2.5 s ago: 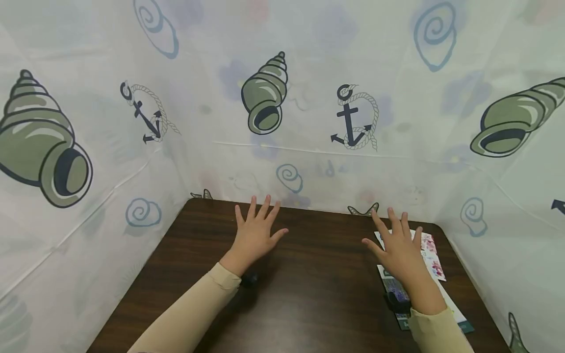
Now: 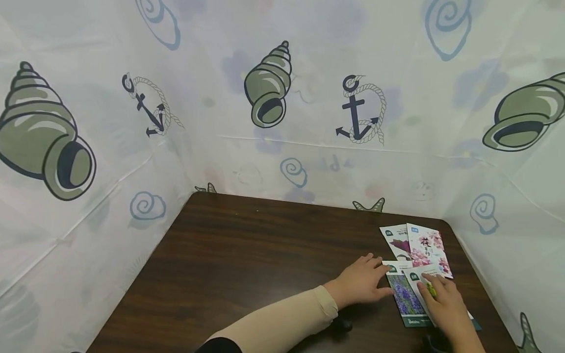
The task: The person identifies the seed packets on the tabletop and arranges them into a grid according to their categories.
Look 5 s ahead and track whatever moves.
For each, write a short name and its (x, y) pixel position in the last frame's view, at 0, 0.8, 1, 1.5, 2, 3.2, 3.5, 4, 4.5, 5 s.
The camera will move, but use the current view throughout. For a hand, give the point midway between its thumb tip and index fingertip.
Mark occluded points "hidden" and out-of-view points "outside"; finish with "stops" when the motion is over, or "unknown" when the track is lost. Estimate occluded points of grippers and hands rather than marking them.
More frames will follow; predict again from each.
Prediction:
lavender seed packet: (407, 293) (407, 293) (404, 292) (399, 289) (388, 282) (366, 273) (356, 269) (343, 260) (333, 255) (322, 249)
left hand: (385, 278) (397, 301) (394, 301) (385, 295) (380, 287) (365, 277) (355, 272) (347, 263) (336, 259) unknown

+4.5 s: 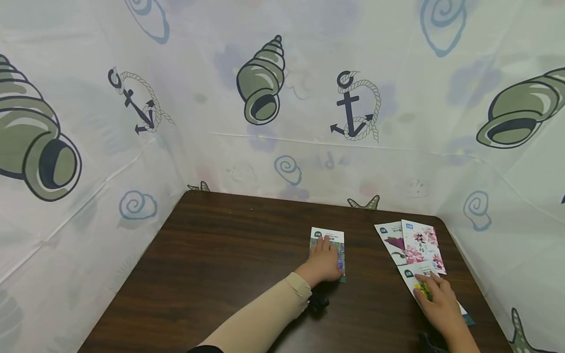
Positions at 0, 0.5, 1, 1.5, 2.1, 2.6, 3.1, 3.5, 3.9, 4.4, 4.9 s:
lavender seed packet: (328, 254) (317, 248) (307, 241) (297, 235) (287, 227) (283, 224) stops
yellow flower seed packet: (431, 293) (431, 293) (431, 293) (431, 293) (431, 293) (431, 293) (431, 293) (431, 293) (428, 293) (423, 293) (408, 289)
right hand: (406, 281) (406, 280) (406, 280) (406, 280) (407, 280) (406, 281) (406, 281) (406, 281) (405, 280) (405, 285) (388, 284)

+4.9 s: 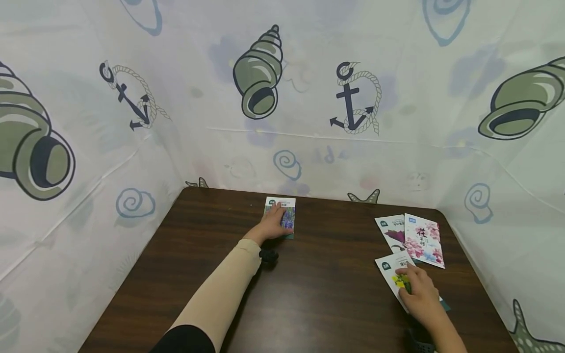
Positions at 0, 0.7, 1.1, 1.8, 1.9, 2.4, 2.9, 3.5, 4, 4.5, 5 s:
yellow flower seed packet: (409, 283) (392, 281) (378, 280) (364, 268) (362, 267) (352, 257) (342, 248) (334, 237) (328, 229) (325, 227) (325, 225)
right hand: (389, 279) (375, 277) (362, 277) (348, 268) (346, 266) (337, 258) (329, 250) (321, 239) (315, 231) stops

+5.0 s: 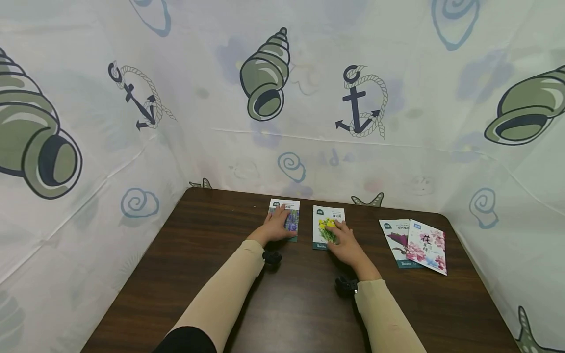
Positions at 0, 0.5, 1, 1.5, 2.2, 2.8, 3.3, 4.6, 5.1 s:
purple flower seed packet: (402, 242) (402, 242) (402, 242) (402, 242) (402, 242) (402, 242) (400, 244) (390, 255) (387, 261)
right hand: (319, 234) (317, 234) (317, 233) (318, 233) (350, 226) (369, 232) (376, 238) (376, 251) (371, 256)

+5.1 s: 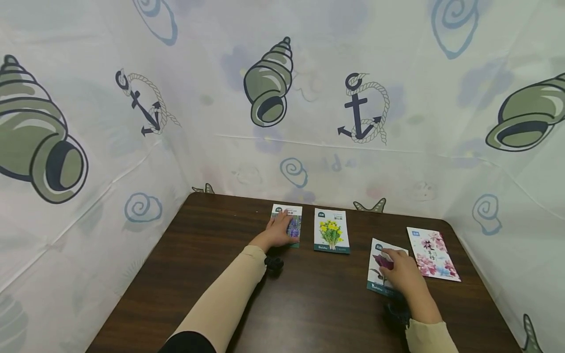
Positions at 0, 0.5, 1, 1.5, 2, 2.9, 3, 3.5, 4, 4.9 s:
purple flower seed packet: (389, 267) (385, 273) (379, 280) (366, 288) (350, 295) (320, 293) (317, 292) (309, 289) (301, 285) (292, 284)
right hand: (373, 261) (368, 267) (363, 272) (352, 280) (334, 286) (307, 288) (306, 287) (298, 285) (292, 282) (287, 284)

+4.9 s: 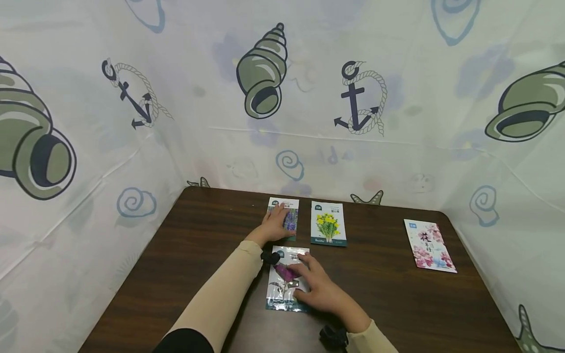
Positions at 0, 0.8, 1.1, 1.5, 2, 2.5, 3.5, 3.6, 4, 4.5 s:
right hand: (283, 278) (282, 278) (281, 279) (280, 278) (281, 277) (296, 266) (339, 252) (345, 251) (363, 250) (384, 246)

